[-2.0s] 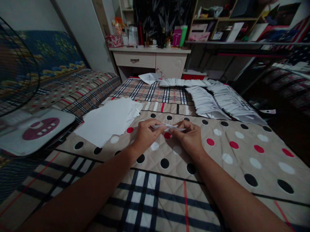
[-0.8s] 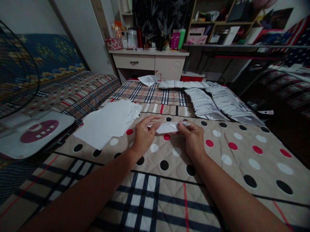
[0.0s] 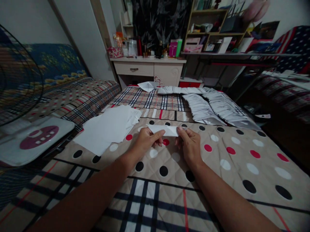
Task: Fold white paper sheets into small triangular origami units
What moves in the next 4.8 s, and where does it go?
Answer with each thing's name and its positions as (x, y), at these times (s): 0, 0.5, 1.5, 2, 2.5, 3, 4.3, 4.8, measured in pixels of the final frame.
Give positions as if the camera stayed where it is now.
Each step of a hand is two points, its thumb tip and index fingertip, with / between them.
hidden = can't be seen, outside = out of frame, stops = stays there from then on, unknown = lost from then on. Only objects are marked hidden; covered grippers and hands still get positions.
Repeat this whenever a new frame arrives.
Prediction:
small folded white paper unit: (165, 131) (169, 131) (165, 131) (163, 130) (165, 133) (214, 125) hidden hidden
left hand: (166, 130)/(162, 140) (169, 131)/(168, 145) (153, 125)/(160, 125) (156, 127)/(159, 125) (161, 130)/(163, 128) (164, 130)/(167, 129) (153, 126)/(157, 123) (130, 124)/(121, 112)
right hand: (178, 127)/(177, 139) (174, 128)/(172, 144) (179, 127)/(172, 128) (174, 133)/(172, 130) (171, 135)/(166, 133) (212, 127)/(208, 129) (173, 131)/(171, 130) (165, 135)/(160, 134)

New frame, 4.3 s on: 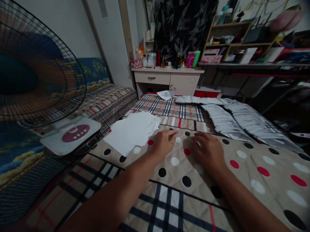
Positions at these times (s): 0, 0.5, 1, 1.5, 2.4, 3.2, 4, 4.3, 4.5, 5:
white paper sheet: (128, 134) (127, 132) (126, 132) (188, 129) (194, 126) (185, 135) (190, 142) (189, 144) (190, 144) (192, 145)
left hand: (176, 134)/(179, 131) (151, 129)/(144, 118) (142, 125)/(141, 124) (168, 114)/(165, 118) (175, 134)/(164, 116) (176, 137)/(173, 137) (177, 136)/(172, 139) (175, 133)/(169, 138) (172, 132)/(167, 139) (173, 131)/(171, 137)
right hand: (195, 141)/(192, 140) (187, 145)/(181, 143) (187, 145)/(182, 143) (206, 135)/(191, 134) (203, 137)/(201, 138) unknown

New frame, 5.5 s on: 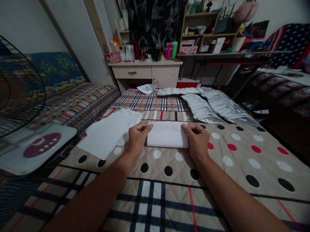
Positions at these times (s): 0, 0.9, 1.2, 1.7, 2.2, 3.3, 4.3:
white paper sheet: (168, 135) (167, 136) (168, 137) (166, 141) (168, 141) (173, 140) (162, 132)
left hand: (152, 125)/(151, 126) (151, 124)/(150, 127) (152, 126)/(148, 130) (152, 132)/(153, 130) (158, 144)/(158, 132) (155, 146)/(157, 134) (155, 128)/(151, 124)
right hand: (184, 125)/(186, 128) (183, 125)/(187, 130) (181, 128)/(186, 132) (180, 132)/(183, 134) (181, 133)/(182, 135) (151, 144)/(159, 126) (170, 144)/(162, 137)

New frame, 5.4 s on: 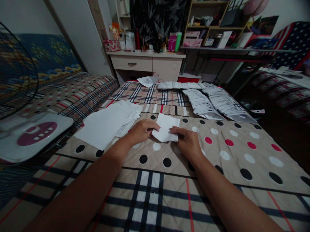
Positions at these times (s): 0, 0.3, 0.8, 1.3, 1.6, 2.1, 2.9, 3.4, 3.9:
white paper sheet: (166, 128) (167, 123) (168, 122) (169, 120) (169, 120) (171, 120) stops
left hand: (155, 131)/(161, 132) (160, 130)/(160, 129) (163, 124)/(157, 125) (163, 118)/(161, 118) (163, 119)/(161, 119) (167, 120)/(163, 120) (167, 120)/(163, 121) (166, 119)/(162, 120) (165, 119)/(158, 114)
right hand: (175, 136)/(169, 132) (175, 129)/(172, 131) (176, 125)/(179, 128) (176, 122)/(181, 126) (180, 119)/(180, 122) (182, 119)/(183, 121) (183, 118)/(186, 123) stops

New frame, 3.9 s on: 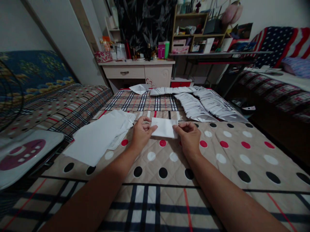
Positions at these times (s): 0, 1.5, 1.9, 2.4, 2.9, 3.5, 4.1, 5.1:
white paper sheet: (164, 128) (163, 124) (163, 123) (165, 124) (157, 141) (159, 135) (158, 135) (165, 124)
left hand: (157, 126)/(150, 122) (171, 134)/(167, 127) (169, 132)/(167, 129) (157, 121)/(165, 128) (163, 129)/(162, 127) (158, 121)/(157, 123) (160, 122)/(158, 124) (161, 126)/(158, 124)
right hand: (175, 125)/(180, 127) (176, 124)/(180, 127) (176, 124)/(180, 126) (177, 124)/(182, 127) (167, 132)/(170, 131) (168, 127)/(169, 128) (169, 128)/(170, 130) (170, 126)/(172, 126)

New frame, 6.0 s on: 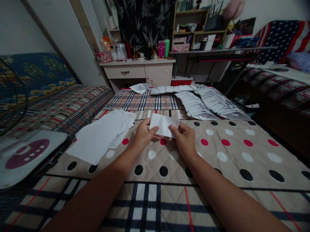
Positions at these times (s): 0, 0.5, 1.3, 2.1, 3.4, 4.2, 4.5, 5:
white paper sheet: (164, 125) (163, 123) (159, 131) (159, 131) (166, 133) (164, 131) stops
left hand: (162, 126)/(157, 121) (148, 116)/(147, 122) (157, 123)/(157, 119) (157, 124)/(158, 120) (159, 141)/(160, 144) (161, 144)/(162, 143) (150, 133)/(154, 136) (161, 143)/(163, 143)
right hand: (170, 125)/(169, 127) (172, 126)/(171, 130) (169, 125)/(165, 136) (169, 126)/(167, 134) (175, 130)/(176, 127) (172, 134)/(173, 133) stops

